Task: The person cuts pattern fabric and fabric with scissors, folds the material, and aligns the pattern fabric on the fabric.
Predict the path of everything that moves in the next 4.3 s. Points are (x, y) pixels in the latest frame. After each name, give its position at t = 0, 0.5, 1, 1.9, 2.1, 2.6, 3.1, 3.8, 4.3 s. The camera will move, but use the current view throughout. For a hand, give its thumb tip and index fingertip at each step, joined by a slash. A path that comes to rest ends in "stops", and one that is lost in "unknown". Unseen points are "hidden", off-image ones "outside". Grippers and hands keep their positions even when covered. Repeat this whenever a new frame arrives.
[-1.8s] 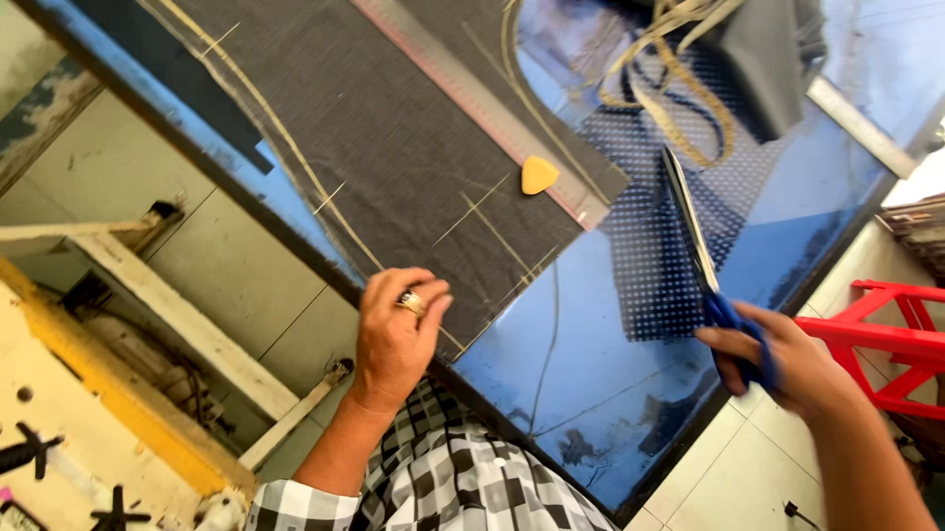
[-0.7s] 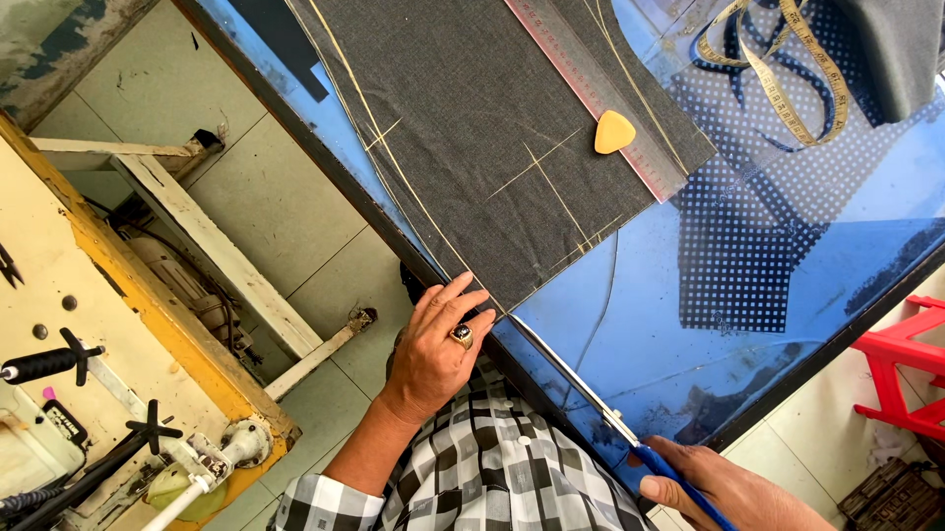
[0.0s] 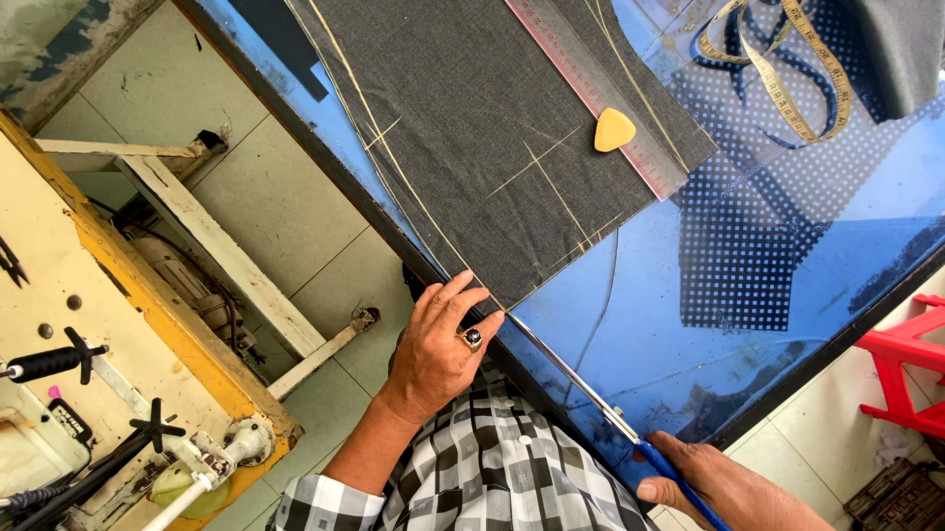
blue-handled scissors: (620, 422) (620, 419) (654, 413) (682, 378) (680, 377) (681, 377) (697, 360) (705, 361) (766, 363)
left hand: (490, 322)/(499, 315) (492, 321)/(501, 314) (525, 291)/(512, 294) (573, 251)/(576, 244) (567, 252)/(576, 247) (565, 250)/(579, 247) (588, 240)/(584, 234) (577, 247)/(598, 238) (667, 218)/(699, 171)
right hand: (636, 475)/(634, 461) (634, 472)/(634, 465) (690, 457)/(656, 458) (687, 431)/(695, 430) (691, 429)/(682, 421) (698, 429)/(688, 434) (719, 411)/(695, 405) (711, 416)/(728, 416) (795, 415)/(743, 421)

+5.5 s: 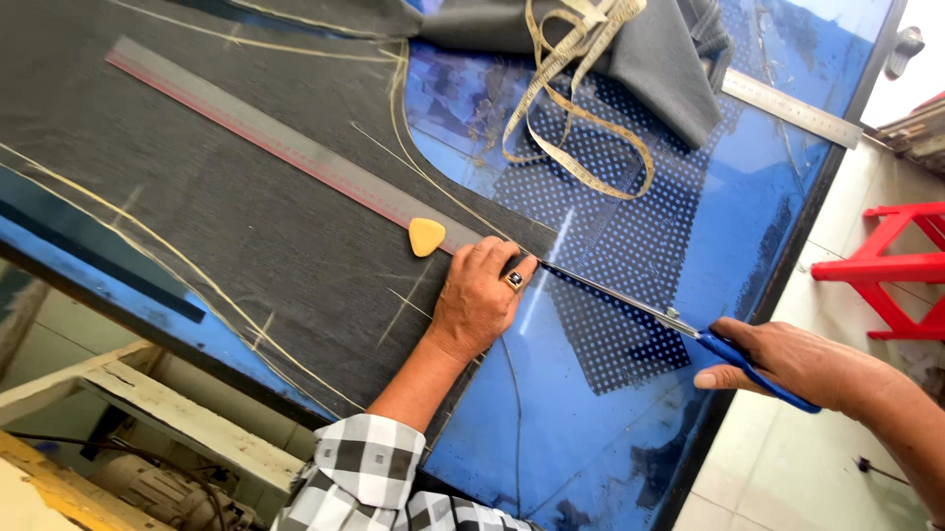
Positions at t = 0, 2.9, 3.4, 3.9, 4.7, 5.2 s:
blue-handled scissors: (679, 326) hidden hidden (50, 412) (66, 391) (65, 394)
left hand: (519, 280)/(534, 261) (118, 212)/(120, 211) (100, 220)/(102, 220) (100, 213)/(108, 214) (104, 212)/(104, 220) (96, 211)/(97, 222)

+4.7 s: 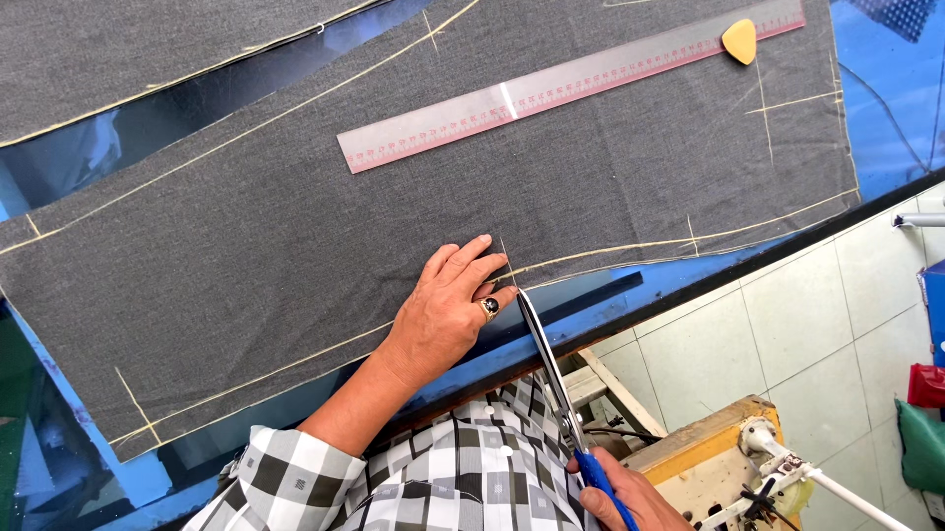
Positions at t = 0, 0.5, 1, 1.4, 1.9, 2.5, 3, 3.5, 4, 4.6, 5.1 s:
blue-handled scissors: (573, 432) (580, 431) (611, 308) (575, 240) (557, 233) (525, 168) (525, 158) (533, 149) (564, 233) (561, 271) (819, 71)
left hand: (493, 288)/(517, 286) (497, 290)/(517, 293) (412, 24)/outside (404, 41)/(415, 35) (418, 51)/(421, 49) (412, 42)/(419, 38) (413, 35)/(418, 37) (416, 35)/(416, 43) (455, 183)/(406, 114) (474, 215)/(431, 148) (522, 160)/(498, 148)
right hand: (576, 479)/(564, 469) (580, 483)/(573, 480) (638, 355)/(586, 363) (604, 256)/(568, 281) (581, 267)/(546, 292) (548, 196)/(524, 239) (541, 197)/(531, 231) (539, 203)/(580, 226) (554, 282)/(561, 293) (552, 321)/(564, 298) (775, 142)/(796, 148)

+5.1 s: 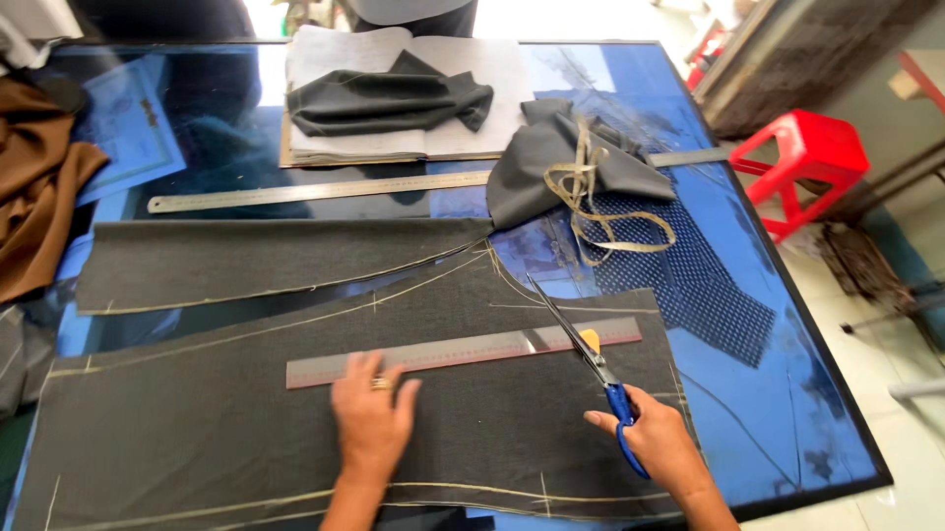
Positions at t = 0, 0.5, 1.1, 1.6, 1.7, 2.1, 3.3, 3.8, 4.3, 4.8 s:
blue-handled scissors: (601, 369) (465, 242) (430, 203) stops
chalk-marked grey trouser pattern piece: (384, 406) (384, 406) (384, 406) (384, 406) (384, 406) (384, 406) (383, 412) (491, 381) (424, 386) (430, 388)
clear ruler with red markings: (465, 351) (465, 351) (459, 349) (457, 350) (461, 347) (378, 319) (246, 250) stops
yellow tailor's chalk: (589, 341) (589, 341) (589, 341) (587, 339) (586, 339) (476, 282) (344, 245) stops
left hand: (411, 386)/(397, 373) (466, 372)/(450, 350) (446, 368)/(430, 345) (452, 361)/(436, 339) (452, 360)/(433, 337) (355, 311)/(333, 305) unknown
right hand: (587, 413)/(612, 423) (477, 280)/(496, 253) (496, 250)/(480, 222) (577, 349)/(582, 328) (574, 344)/(583, 333) (474, 278)/(486, 278) (645, 407)/(681, 392) (652, 424)/(660, 433) (439, 409)/(441, 378) (451, 436)/(459, 405)

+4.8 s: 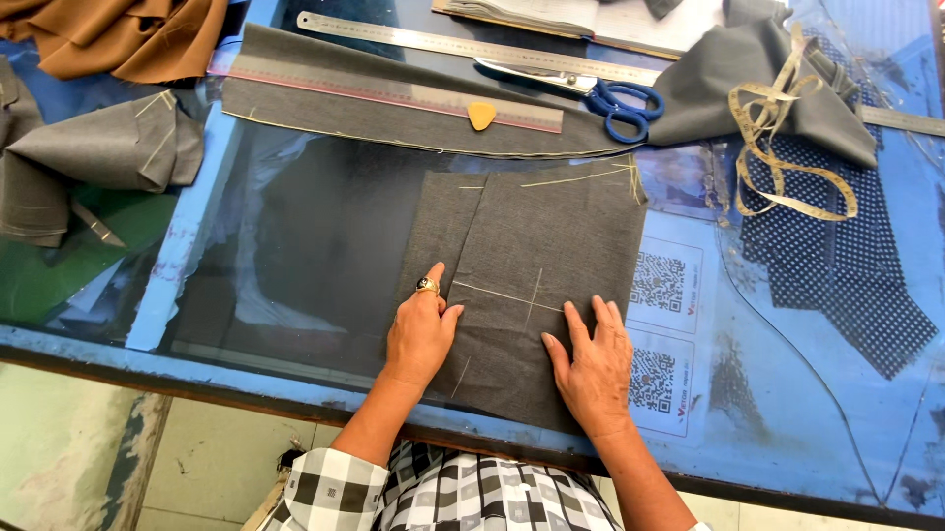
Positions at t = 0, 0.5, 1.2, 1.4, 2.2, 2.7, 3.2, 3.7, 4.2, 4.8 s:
chalk-marked grey trouser pattern piece: (524, 288) (512, 289) (532, 292) (532, 294) (627, 284) outside stops
long grey fabric remnant: (576, 133) (576, 133) (576, 133) (576, 133) (576, 133) (576, 133) (586, 123) (567, 159) (526, 277) (581, 241)
clear ruler with red markings: (384, 91) (384, 91) (384, 91) (384, 91) (384, 91) (384, 91) (384, 91) (402, 57) (416, 47) (414, 51)
yellow tailor's chalk: (481, 115) (481, 115) (481, 115) (481, 115) (481, 115) (481, 115) (481, 115) (489, 93) (495, 86) (495, 86)
yellow measuring tape: (783, 145) (783, 145) (783, 145) (783, 145) (783, 145) (783, 145) (783, 145) (783, 145) (783, 145) (735, 262)
left hand: (458, 312)/(439, 270) (410, 297)/(387, 281) (518, 335)/(519, 313) (516, 342)/(505, 322) (440, 284)/(427, 308) (444, 280)/(432, 301) (491, 145)/(483, 117) (489, 112)/(484, 83) (501, 116)/(491, 81) (572, 270)/(596, 240)
right hand: (546, 336)/(562, 310) (521, 350)/(557, 300) (574, 310)/(551, 318) (550, 327)/(545, 315) (620, 231)/(605, 220) (528, 135)/(531, 119) (516, 175)/(534, 139) (503, 222)/(531, 177) (493, 334)/(487, 302) (730, 277)/(739, 284)

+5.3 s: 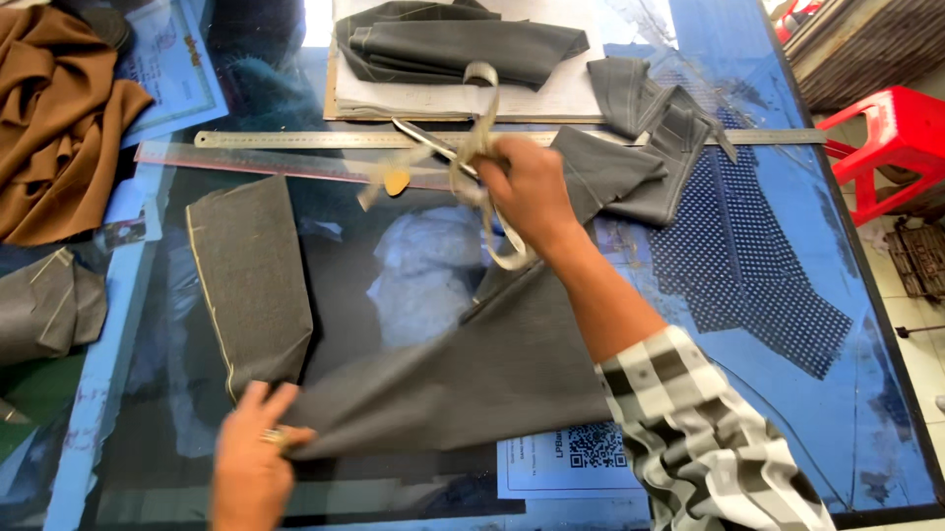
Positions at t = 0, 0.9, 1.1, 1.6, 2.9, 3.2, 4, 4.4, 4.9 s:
blue-handled scissors: (455, 159) (455, 159) (455, 159) (455, 159) (455, 159) (483, 182) (501, 360) (516, 498) (517, 489)
long grey fabric remnant: (458, 391) (438, 351) (474, 393) (472, 298) (455, 336) stops
yellow measuring tape: (475, 170) (480, 118) stops
left hand: (279, 457)/(319, 444) (368, 344)/(350, 308) (371, 388)/(358, 359) (233, 400)/(251, 366) (487, 357)/(461, 309) (483, 351)/(458, 298) (479, 454)/(483, 452) (476, 458)/(479, 459) (478, 459)/(479, 459)
right hand: (485, 166)/(504, 175) (613, 299)/(599, 254) (668, 349)/(656, 312) (759, 273)/(731, 222) (515, 224)/(506, 185) (515, 230)/(513, 180) unknown

